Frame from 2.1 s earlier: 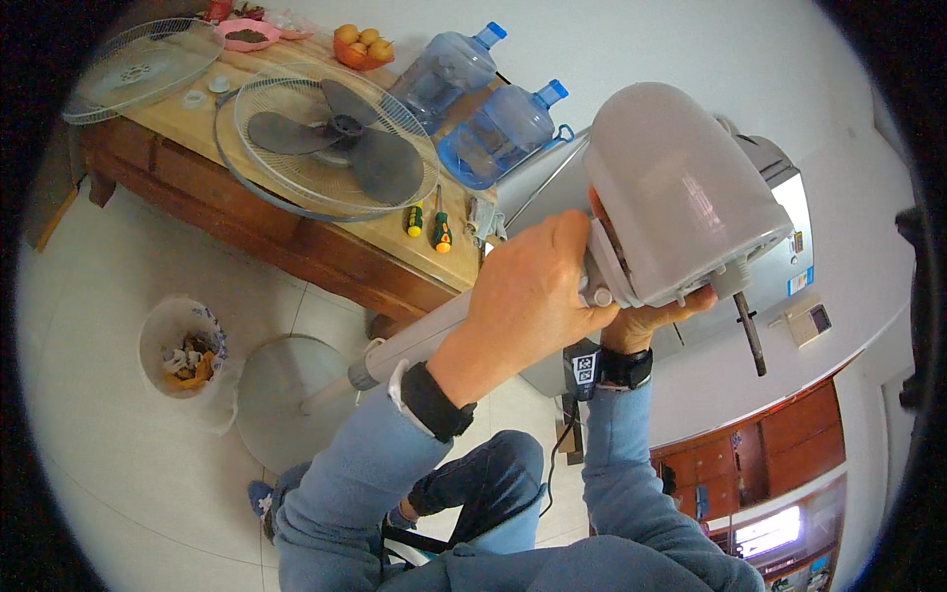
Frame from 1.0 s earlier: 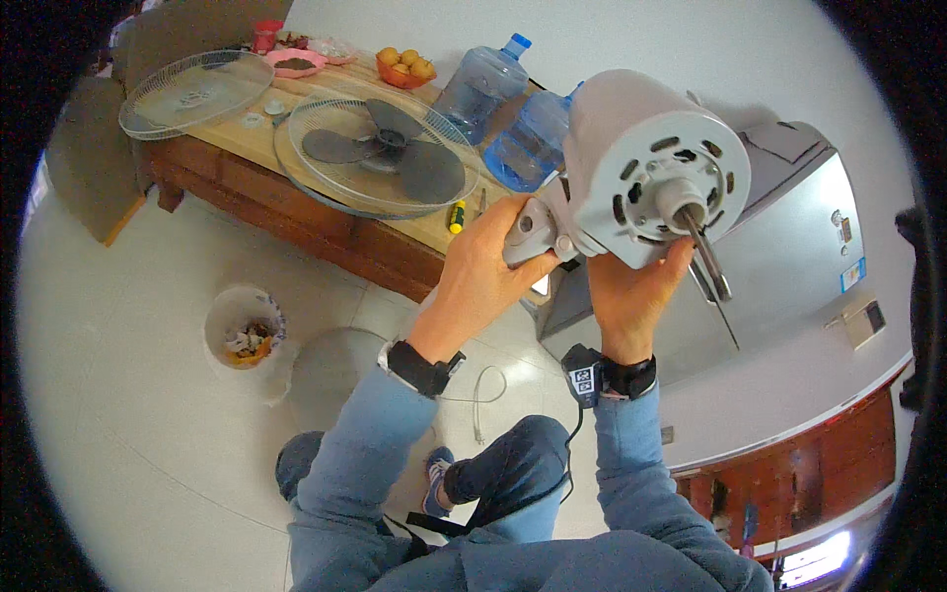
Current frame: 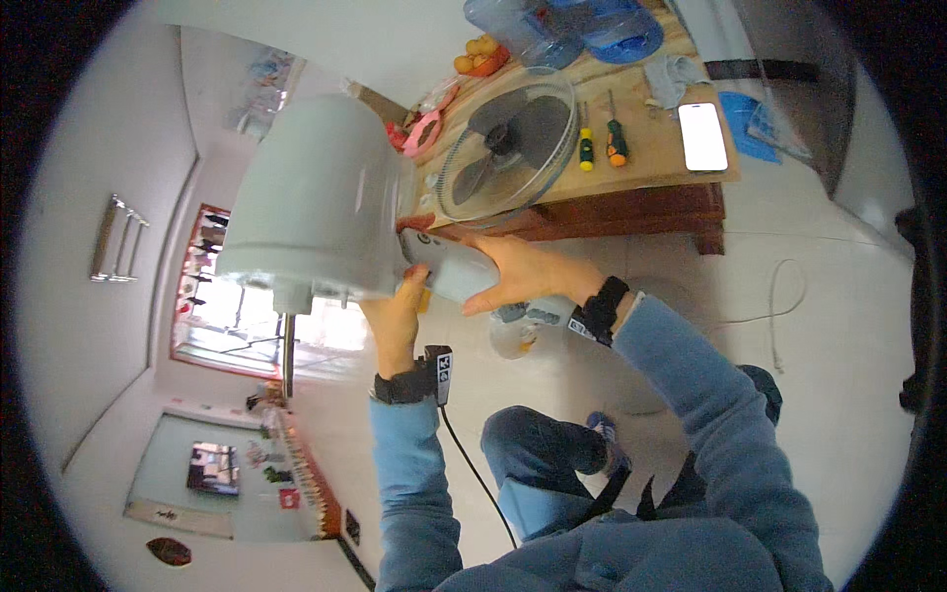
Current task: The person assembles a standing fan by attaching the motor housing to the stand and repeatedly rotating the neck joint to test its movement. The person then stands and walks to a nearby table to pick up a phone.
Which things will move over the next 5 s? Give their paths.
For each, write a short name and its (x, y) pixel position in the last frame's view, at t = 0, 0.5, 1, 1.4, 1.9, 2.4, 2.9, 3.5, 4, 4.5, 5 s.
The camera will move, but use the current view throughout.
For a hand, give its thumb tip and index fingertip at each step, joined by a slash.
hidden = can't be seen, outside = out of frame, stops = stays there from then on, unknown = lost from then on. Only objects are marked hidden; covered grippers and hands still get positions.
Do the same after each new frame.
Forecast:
grey standing fan with motor housing: (326, 207) (296, 232) (285, 234) (276, 233) (257, 259) (267, 244) (262, 252) (256, 252) (270, 242) (262, 242) (282, 255)
left hand: (422, 255)/(386, 227) (410, 261)/(389, 224) (399, 273)/(378, 219) (399, 264)/(377, 212) (219, 409)/(207, 361) (210, 359)/(147, 273) (209, 357)/(168, 288) (205, 382)/(195, 318) (193, 368)/(203, 313) (187, 357)/(196, 317) (251, 379)/(222, 300)
right hand: (467, 309)/(461, 258) (449, 314)/(462, 261) (441, 318)/(464, 264) (447, 309)/(471, 257) (450, 312)/(472, 267) (674, 564)/(606, 568) (694, 589)/(644, 584) outside/(606, 586) outside/(592, 587) outside (444, 284)/(450, 227)

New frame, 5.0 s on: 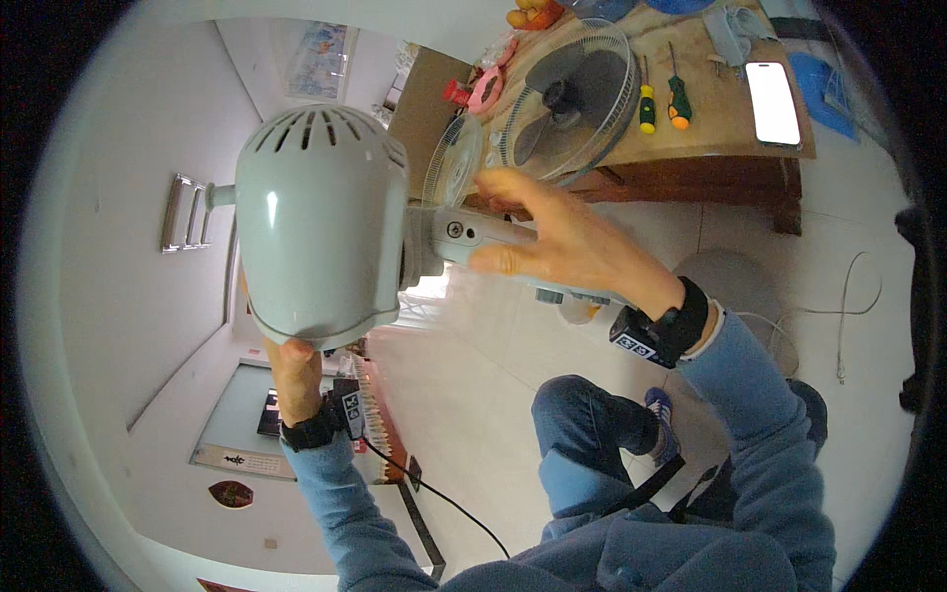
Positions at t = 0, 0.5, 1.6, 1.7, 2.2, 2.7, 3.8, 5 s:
grey standing fan with motor housing: (326, 229) (315, 217) (323, 221) (323, 222) (329, 218) (342, 215) (385, 179) (396, 161)
left hand: (292, 347)/(275, 272) (255, 320)/(260, 289) (296, 348)/(267, 279) (294, 351)/(270, 283) (306, 341)/(280, 278) (323, 335)/(279, 257) (496, 256)/(456, 198) (525, 202)/(491, 166)
right hand: (473, 257)/(484, 196) (478, 270)/(474, 207) (484, 271)/(480, 211) (484, 271)/(480, 211) (488, 270)/(485, 215) (492, 264)/(485, 199) (382, 292)/(311, 77) (339, 284)/(278, 87)

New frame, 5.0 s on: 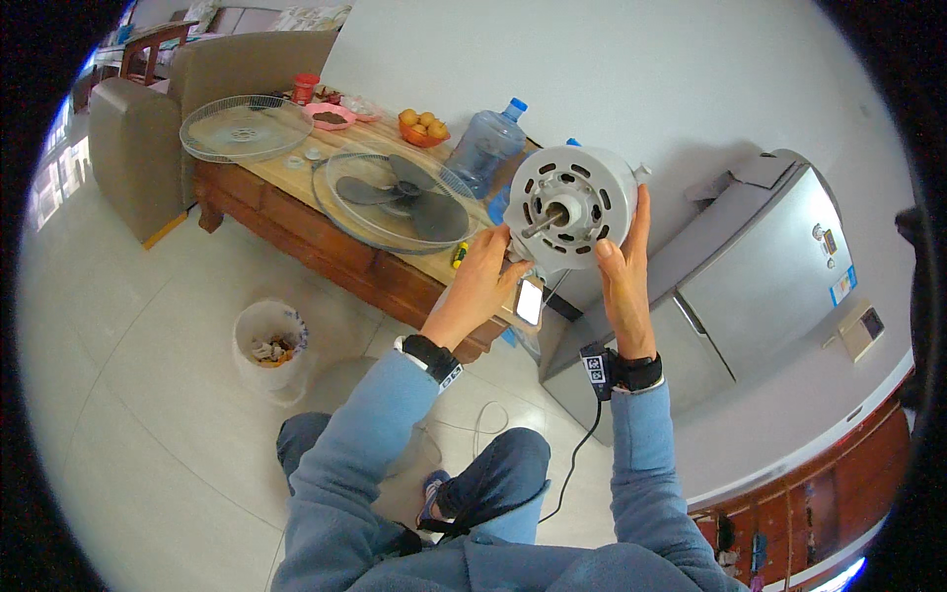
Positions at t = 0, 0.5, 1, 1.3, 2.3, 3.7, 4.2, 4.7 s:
grey standing fan with motor housing: (571, 210) (571, 206) (554, 203) (525, 189) (473, 80) (454, 112) (485, 115) (497, 113)
left hand: (527, 266)/(510, 229) (526, 260)/(508, 224) (513, 256)/(502, 221) (489, 250)/(485, 223) (514, 234)/(498, 205) (502, 285)/(485, 241) (483, 262)/(481, 231) (485, 244)/(485, 244)
right hand: (598, 239)/(640, 186) (594, 245)/(640, 199) (547, 282)/(574, 243) (476, 354)/(473, 325) (381, 349)/(404, 325) (390, 380)/(415, 350) (393, 378)/(412, 338) (385, 379)/(409, 334)

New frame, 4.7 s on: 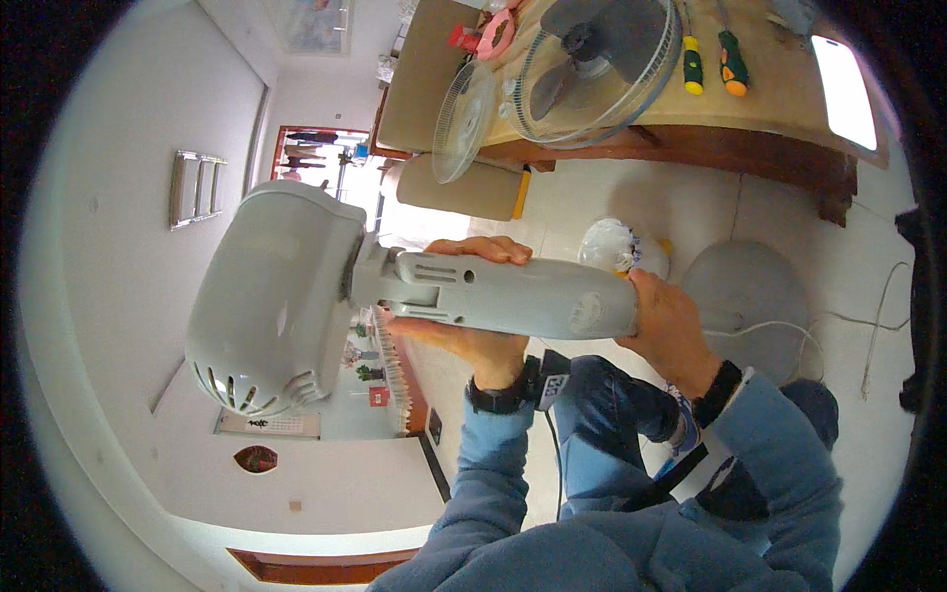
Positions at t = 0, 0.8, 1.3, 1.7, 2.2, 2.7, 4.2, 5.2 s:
grey standing fan with motor housing: (281, 296) (292, 168) (315, 151) (319, 147) (329, 142) (328, 142) (358, 137) (406, 153)
left hand: (378, 341)/(458, 250) (362, 224)/(443, 153) (381, 192)/(457, 144) (390, 186)/(465, 139) (398, 182)/(476, 132) (403, 184)/(478, 135) (421, 194)/(494, 138) (461, 212)/(522, 154)
right hand: (620, 332)/(627, 274) (592, 278)/(613, 224) (610, 278)/(628, 222) (613, 276)/(632, 215) (623, 272)/(637, 209) (622, 273)/(636, 212) (631, 269)/(642, 217) (648, 279)/(652, 221)

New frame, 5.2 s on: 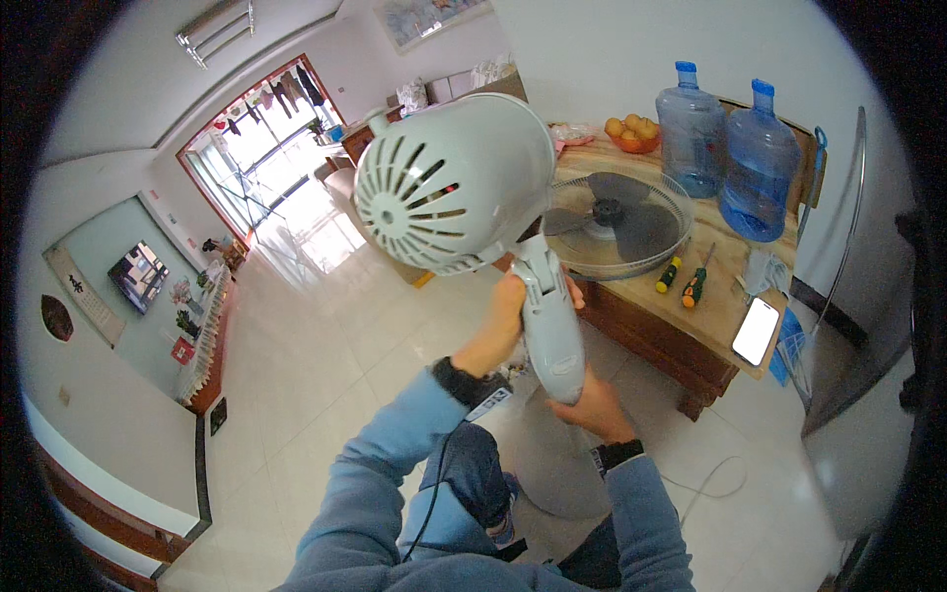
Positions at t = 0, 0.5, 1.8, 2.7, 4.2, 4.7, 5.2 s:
grey standing fan with motor housing: (459, 185) (438, 186) (420, 188) (421, 189) (424, 190) (483, 182) (489, 186)
left hand: (504, 274)/(558, 267) (426, 291)/(332, 141) (346, 234)/(384, 194) (336, 260)/(383, 190) (357, 240)/(380, 192) (508, 273)/(403, 143) (448, 289)/(449, 211)
right hand: (549, 406)/(572, 366) (543, 409)/(563, 366) (538, 410)/(559, 367) (538, 410)/(559, 365) (546, 421)/(563, 374) (462, 332)/(606, 126) (412, 230)/(578, 65)

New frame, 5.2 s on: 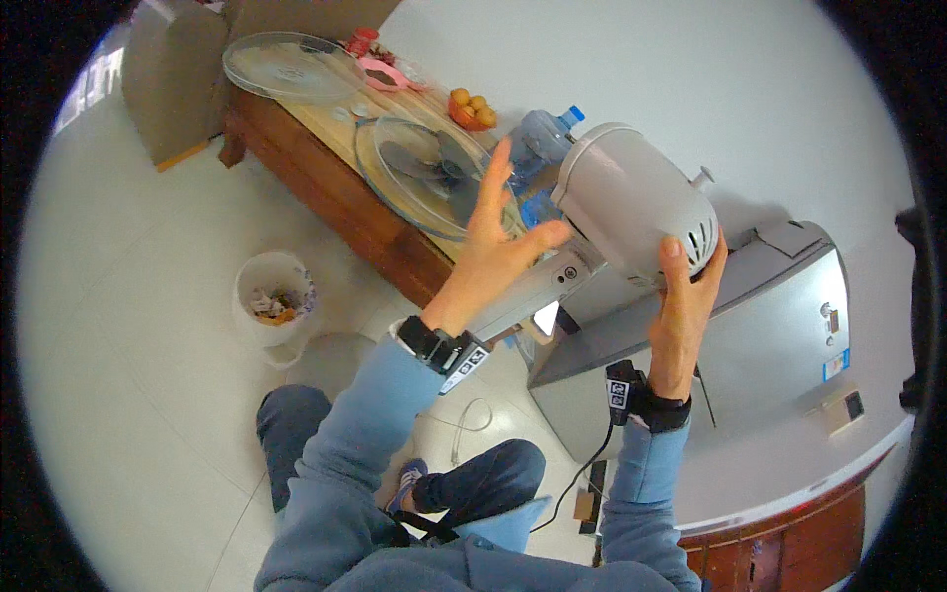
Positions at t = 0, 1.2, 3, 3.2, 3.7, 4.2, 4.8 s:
grey standing fan with motor housing: (633, 204) (658, 196) (653, 243) (653, 244) (598, 220) (611, 172) (646, 196)
left hand: (573, 239)/(520, 149) (603, 258)/(574, 201) (616, 295)/(597, 242) (609, 289)/(595, 245) (535, 266)/(537, 251) (561, 303)/(765, 272) (527, 261)/(651, 169)
right hand: (666, 235)/(706, 221) (706, 268)/(729, 205) (683, 317)/(680, 264) (656, 303)/(662, 259) (603, 287)/(626, 244) (529, 302)/(534, 245) (527, 303)/(543, 258)

